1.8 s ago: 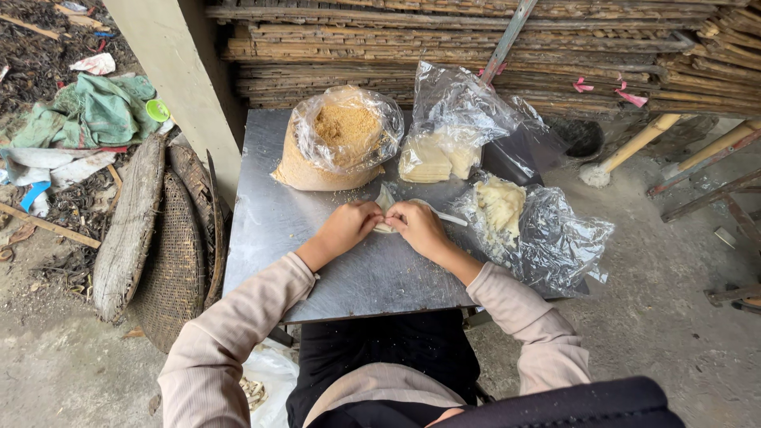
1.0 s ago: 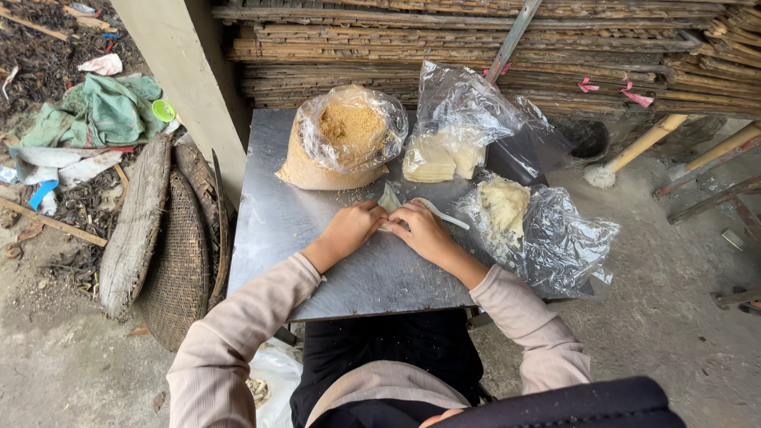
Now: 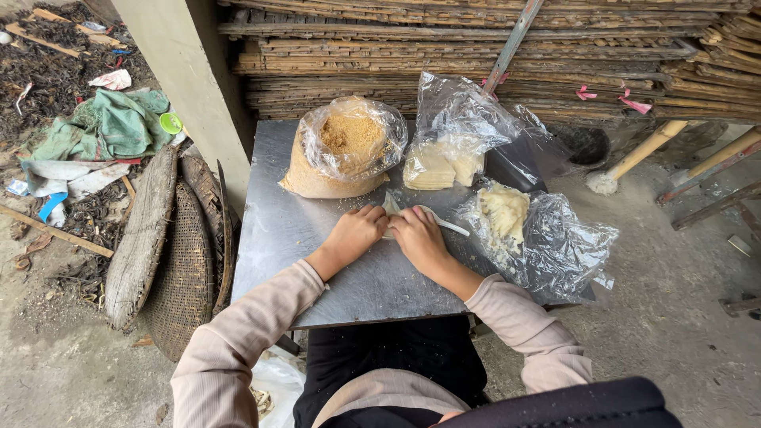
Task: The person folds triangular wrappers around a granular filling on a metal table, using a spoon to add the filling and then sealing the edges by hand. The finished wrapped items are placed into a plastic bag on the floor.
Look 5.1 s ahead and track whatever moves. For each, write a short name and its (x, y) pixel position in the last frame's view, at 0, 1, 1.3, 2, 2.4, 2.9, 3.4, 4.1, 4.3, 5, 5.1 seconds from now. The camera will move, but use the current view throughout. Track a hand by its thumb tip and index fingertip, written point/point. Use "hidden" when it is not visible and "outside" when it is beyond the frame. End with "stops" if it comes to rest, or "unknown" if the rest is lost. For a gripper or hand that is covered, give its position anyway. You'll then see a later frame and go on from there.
thin pastry wrapper for a roll: (390, 212) (390, 213) (390, 211) (389, 212) (388, 210) (389, 206) (388, 204) (396, 200) (400, 191) (311, 288) (254, 354)
white plastic spoon: (444, 222) (444, 222) (444, 222) (444, 222) (444, 222) (444, 222) (444, 222) hidden hidden hidden (429, 213)
left hand: (379, 228)/(380, 224) (381, 226)/(384, 219) (384, 225)/(387, 217) (387, 221)/(384, 214) (384, 221)/(384, 211) (384, 221)/(388, 204) (382, 220)/(386, 205) (379, 226)/(382, 210) (378, 225)/(375, 215) (293, 304)/(296, 287) (241, 371)/(249, 350)
right hand: (393, 229)/(392, 222) (392, 226)/(396, 222) (392, 225)/(396, 219) (392, 222)/(395, 217) (398, 216)/(394, 212) (397, 213)/(395, 207) (399, 211)/(394, 201) (401, 206)/(401, 194) (407, 198)/(407, 188) (421, 200)/(417, 194) (433, 193)/(431, 190)

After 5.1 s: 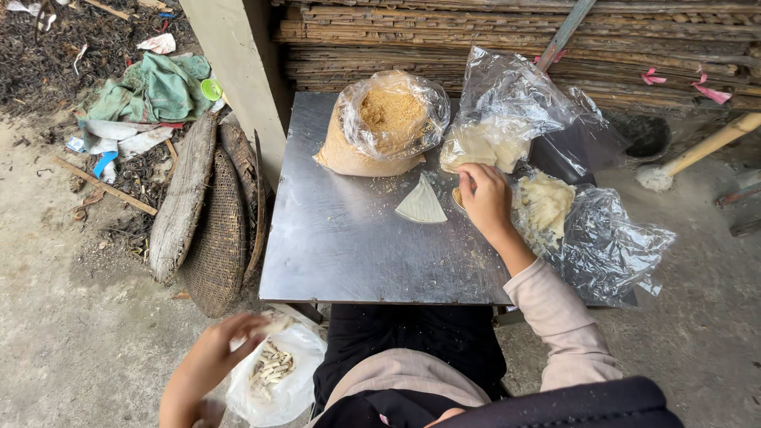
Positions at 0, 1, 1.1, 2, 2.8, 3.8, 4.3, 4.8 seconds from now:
white plastic spoon: (459, 196) (459, 199) (455, 191) (427, 197) (452, 184) stops
left hand: (263, 339)/(271, 320) (374, 255)/(382, 250) (390, 225)/(396, 216) (397, 215)/(399, 208) (397, 218)/(412, 207) (400, 222)/(408, 209) (402, 218)/(405, 209) (405, 205)/(407, 201)
right hand: (463, 174)/(461, 171) (473, 204)/(477, 205) (470, 195)/(474, 195) (445, 200)/(441, 191) (446, 209)/(448, 211) (428, 208)/(427, 200) (418, 222)/(417, 192) (415, 217)/(416, 204)

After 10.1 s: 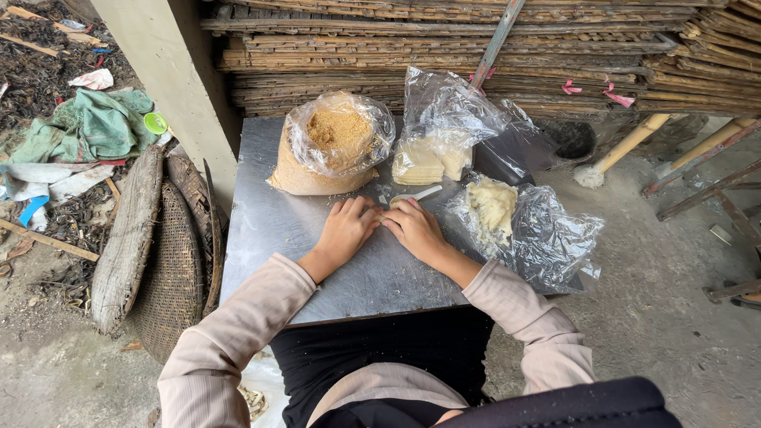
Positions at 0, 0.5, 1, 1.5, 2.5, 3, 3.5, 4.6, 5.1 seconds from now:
thin pastry wrapper for a roll: (379, 218) (387, 213) (375, 226) (201, 354) hidden hidden hidden hidden hidden
clear plastic bag of wrappers: (447, 131) (447, 131) (447, 131) (447, 131) (447, 131) (447, 131) (447, 131) (440, 149) (443, 155)
left hand: (376, 226)/(379, 213) (381, 226)/(383, 205) (370, 232)/(377, 218) (189, 363)/(194, 346) (211, 323)/(210, 309) (223, 266)/(221, 244) (405, 230)/(414, 221) (385, 246)/(396, 216) (383, 244)/(395, 214)
right hand: (386, 222)/(385, 216) (407, 203)/(403, 189) (405, 209)/(399, 197) (447, 228)/(442, 216) (497, 254)/(497, 245) (579, 227)/(624, 189) (526, 188)/(529, 145) (440, 147)/(434, 153) (443, 167)/(437, 167)

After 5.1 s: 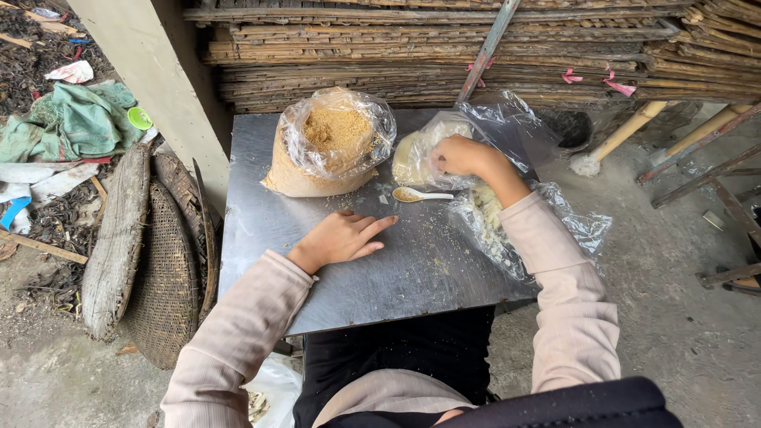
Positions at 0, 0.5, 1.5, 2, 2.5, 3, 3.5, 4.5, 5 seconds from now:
clear plastic bag of wrappers: (442, 152) (444, 149) (446, 150) (455, 139) (454, 139) (462, 128) (491, 141) (481, 168) (481, 168)
thick stack of triangular wrappers: hidden hidden (434, 149) (436, 135) (444, 143) (480, 103) (586, 93) (371, 229) (370, 228)
left hand: (382, 248)/(393, 217) (382, 247)/(392, 215) (381, 246)/(391, 214) (380, 244)/(389, 214) (380, 243)/(388, 215) (380, 244)/(387, 215) (380, 243)/(387, 215) (336, 190)/(368, 204) (346, 196)/(370, 213)
right hand: (441, 164)/(434, 163) (440, 155)/(437, 150) (443, 150)/(441, 144) (460, 128)/(463, 112) (470, 108)/(475, 102) (517, 66)/(521, 68) (655, 48)/(655, 49) (376, 204)/(375, 199) (383, 248)/(375, 234)

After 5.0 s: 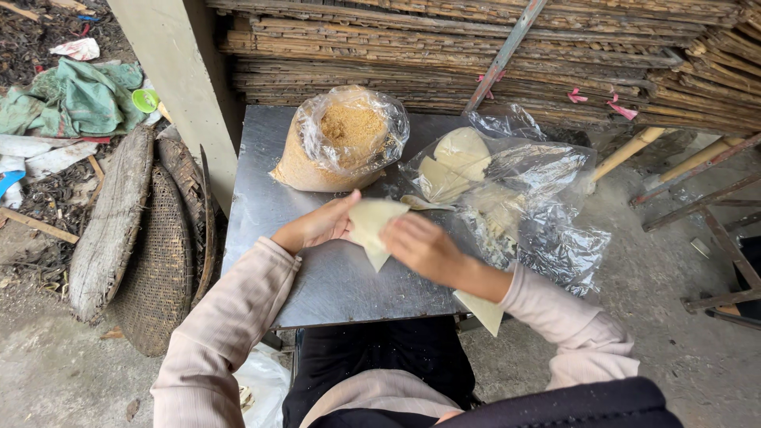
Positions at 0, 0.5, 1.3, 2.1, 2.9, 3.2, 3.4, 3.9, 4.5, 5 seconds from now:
clear plastic bag of wrappers: (490, 176) (490, 176) (490, 176) (489, 176) (493, 146) (495, 152) stops
thick stack of triangular wrappers: (376, 227) (330, 257) (298, 274) stops
thin stack of triangular wrappers: (483, 309) (480, 305) (395, 310) (313, 268) (306, 272) (297, 270) (292, 270) (280, 265) (338, 275) (237, 251)
single triangular wrapper: hidden hidden hidden hidden hidden hidden hidden hidden (341, 290) (326, 288)
left hand: (354, 194)/(375, 213) (320, 248)/(329, 230) (296, 263)/(289, 247) (295, 278)/(281, 255) (286, 280)/(283, 263) (308, 293)/(289, 262) (299, 298)/(293, 280) (293, 288)/(285, 274) (326, 280)/(326, 273) (230, 261)/(232, 254)
right hand: (388, 246)/(383, 232) (481, 311)/(464, 277) (393, 299)/(390, 289) (482, 211)/(476, 168) (511, 157)/(502, 121) (535, 173)/(535, 139) (492, 228)/(487, 209) (450, 269)/(447, 256) (376, 301)/(371, 282) (340, 322)/(332, 306)

